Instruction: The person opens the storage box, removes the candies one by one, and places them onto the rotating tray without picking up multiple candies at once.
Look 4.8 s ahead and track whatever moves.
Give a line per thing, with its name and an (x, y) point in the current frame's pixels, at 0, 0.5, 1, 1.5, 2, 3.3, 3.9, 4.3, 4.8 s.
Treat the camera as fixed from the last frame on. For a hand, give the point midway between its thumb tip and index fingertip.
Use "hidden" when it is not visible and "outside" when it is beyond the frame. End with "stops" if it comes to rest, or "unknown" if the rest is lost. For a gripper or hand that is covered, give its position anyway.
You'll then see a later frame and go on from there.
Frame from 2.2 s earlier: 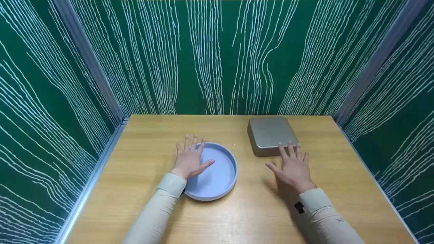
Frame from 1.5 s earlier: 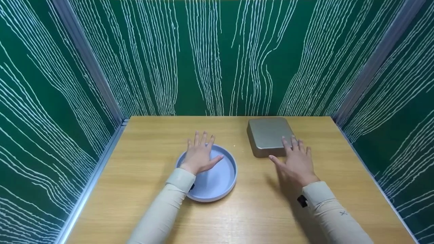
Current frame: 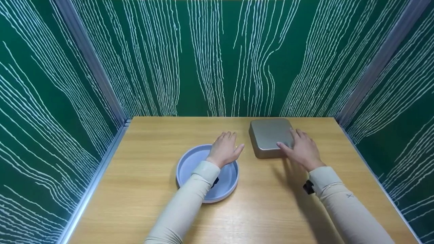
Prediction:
square metal tin box: (272, 142) (272, 142) (272, 142) (272, 142) (272, 142) (272, 145) (271, 149) (272, 151) (272, 155)
square metal tin lid: (274, 134) (274, 134) (274, 134) (274, 134) (274, 134) (274, 137) (273, 141) (273, 143) (274, 147)
left hand: (249, 137) (253, 137) (255, 138) (257, 140) (259, 142) (264, 147) (266, 153) (265, 155) (266, 160)
right hand: (293, 134) (295, 132) (298, 131) (300, 133) (303, 138) (301, 145) (300, 150) (301, 153) (301, 156)

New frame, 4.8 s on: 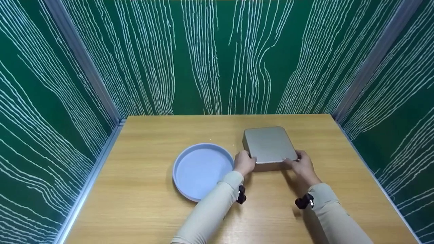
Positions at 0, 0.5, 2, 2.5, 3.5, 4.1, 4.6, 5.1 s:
square metal tin box: (269, 152) (269, 156) (269, 159) (268, 164) (269, 171) stops
square metal tin lid: (271, 144) (271, 148) (271, 150) (270, 156) (271, 163) stops
left hand: (264, 158) (263, 160) (262, 157) (260, 162) (260, 169) (267, 174) (264, 175) (262, 175)
right hand: (298, 153) (299, 156) (296, 146) (297, 153) (298, 159) (296, 157) (291, 154) (288, 151)

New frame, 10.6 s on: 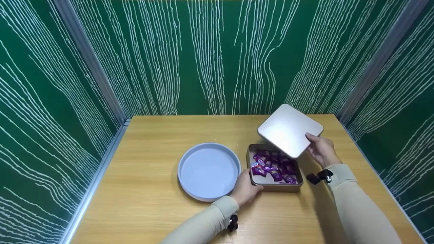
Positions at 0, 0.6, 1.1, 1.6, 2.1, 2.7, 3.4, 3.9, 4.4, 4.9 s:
square metal tin lid: (290, 130) (303, 128) (316, 131) (320, 139) (316, 147) (315, 150) (314, 152) stops
right hand: (315, 132) (325, 132) (334, 137) (338, 146) (337, 152) (338, 159) (337, 163) (336, 165) stops

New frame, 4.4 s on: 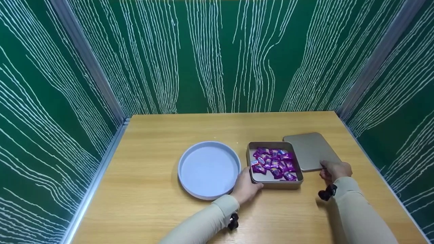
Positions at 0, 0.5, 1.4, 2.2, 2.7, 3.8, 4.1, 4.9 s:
left hand: (267, 175) (267, 175) (267, 175) (260, 164) (252, 159) (226, 152) (219, 150) (200, 150)
right hand: (335, 162) (333, 163) (337, 155) (332, 147) (330, 142) (309, 140) (304, 142) (287, 149)

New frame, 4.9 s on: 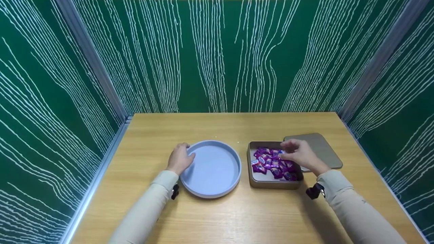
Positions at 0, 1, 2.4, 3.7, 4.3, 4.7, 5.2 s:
left hand: (201, 149) (191, 154) (192, 158) stops
right hand: (287, 149) (279, 156) (272, 163) (268, 170) (268, 170) (270, 168) (270, 165)

